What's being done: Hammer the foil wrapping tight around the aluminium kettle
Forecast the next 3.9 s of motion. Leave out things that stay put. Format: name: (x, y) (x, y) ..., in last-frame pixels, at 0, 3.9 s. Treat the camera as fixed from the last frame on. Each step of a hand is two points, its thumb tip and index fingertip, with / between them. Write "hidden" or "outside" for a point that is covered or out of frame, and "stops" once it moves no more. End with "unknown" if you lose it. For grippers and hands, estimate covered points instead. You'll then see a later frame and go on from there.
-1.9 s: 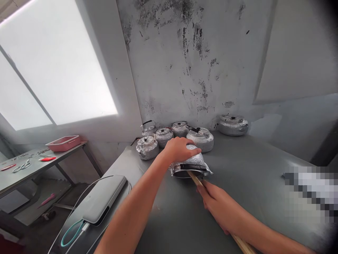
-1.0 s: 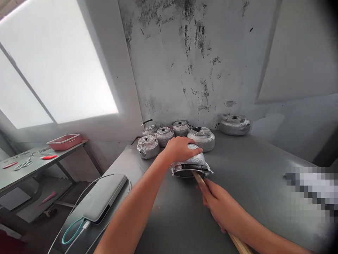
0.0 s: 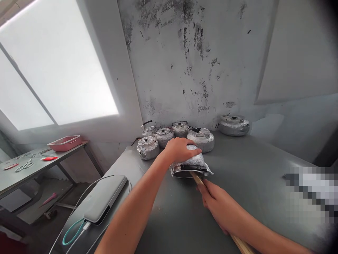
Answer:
foil-wrapped lidless aluminium kettle: (190, 162) (166, 154)
hammer with wooden handle: (205, 192) (215, 210)
left hand: (201, 150)/(196, 146) (166, 148)/(160, 136)
right hand: (197, 184)/(199, 196) (157, 191)/(145, 158)

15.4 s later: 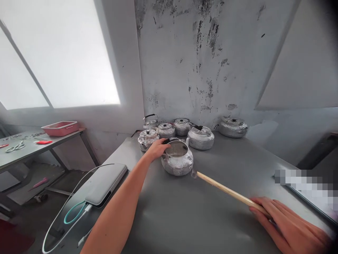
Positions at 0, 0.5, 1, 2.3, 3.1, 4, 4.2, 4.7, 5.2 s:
foil-wrapped lidless aluminium kettle: (177, 159) (185, 158) (180, 155) (187, 167) (185, 155) (195, 164) (192, 162) (192, 156) (187, 156)
hammer with wooden handle: hidden hidden (231, 149) (216, 151) (223, 151) (223, 155) (223, 154) (226, 153) (223, 156)
left hand: (170, 145)/(171, 139) (188, 147)/(190, 139) (168, 139)/(169, 143) (194, 152)/(185, 161) (178, 142)/(178, 146) (189, 152)/(179, 158) (182, 146)/(180, 152) (179, 145)/(181, 143) (183, 146)/(182, 149)

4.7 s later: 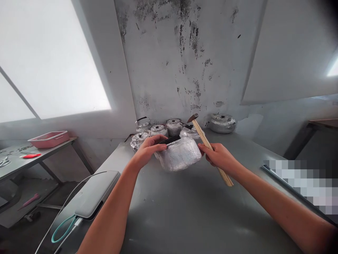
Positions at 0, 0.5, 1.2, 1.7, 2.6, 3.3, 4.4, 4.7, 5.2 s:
foil-wrapped lidless aluminium kettle: (179, 155) (174, 156) (181, 155) (175, 158) (178, 158) (176, 161) (180, 162) stops
hammer with wooden handle: (211, 149) (208, 152) (210, 149) (208, 152) (208, 152) (208, 155) stops
left hand: (166, 146)/(168, 143) (170, 146)/(170, 149) (175, 146)/(174, 148) (172, 143)/(168, 151) (162, 149)/(170, 149) (175, 165)/(176, 146) (164, 139)/(160, 131) (164, 138)/(159, 131) (181, 157)/(179, 138)
right hand: (197, 143)/(201, 156) (194, 146)/(195, 158) (195, 145)/(211, 155) (193, 148)/(208, 159) (194, 145)/(205, 159) (193, 151)/(201, 159) (196, 152)/(206, 157) stops

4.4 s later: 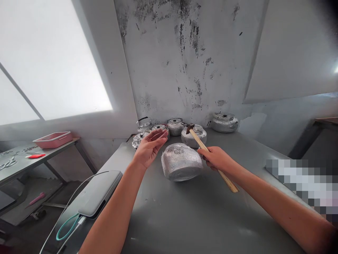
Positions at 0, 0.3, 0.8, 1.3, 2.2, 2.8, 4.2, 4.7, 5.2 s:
foil-wrapped lidless aluminium kettle: (182, 162) (182, 162) (182, 162) (182, 156) (179, 141) (178, 151) (181, 151) (187, 149) (188, 152)
hammer with wooden handle: (210, 156) (211, 156) (211, 156) (217, 148) (214, 150) (213, 152) (212, 155) (218, 150) (216, 154)
left hand: (165, 139)/(161, 131) (165, 139)/(161, 132) (182, 157)/(181, 138) (178, 155)/(172, 132) (177, 155)/(167, 127) (177, 163)/(169, 135) (180, 171)/(180, 136) (179, 169)/(178, 130) (178, 170)/(179, 134)
right hand: (198, 152)/(208, 157) (197, 152)/(208, 157) (198, 152)/(208, 157) (204, 137)/(205, 146) (197, 145)/(197, 147) (194, 151)/(197, 149) (200, 156)/(196, 154) (206, 141)/(207, 147) (202, 140)/(201, 148)

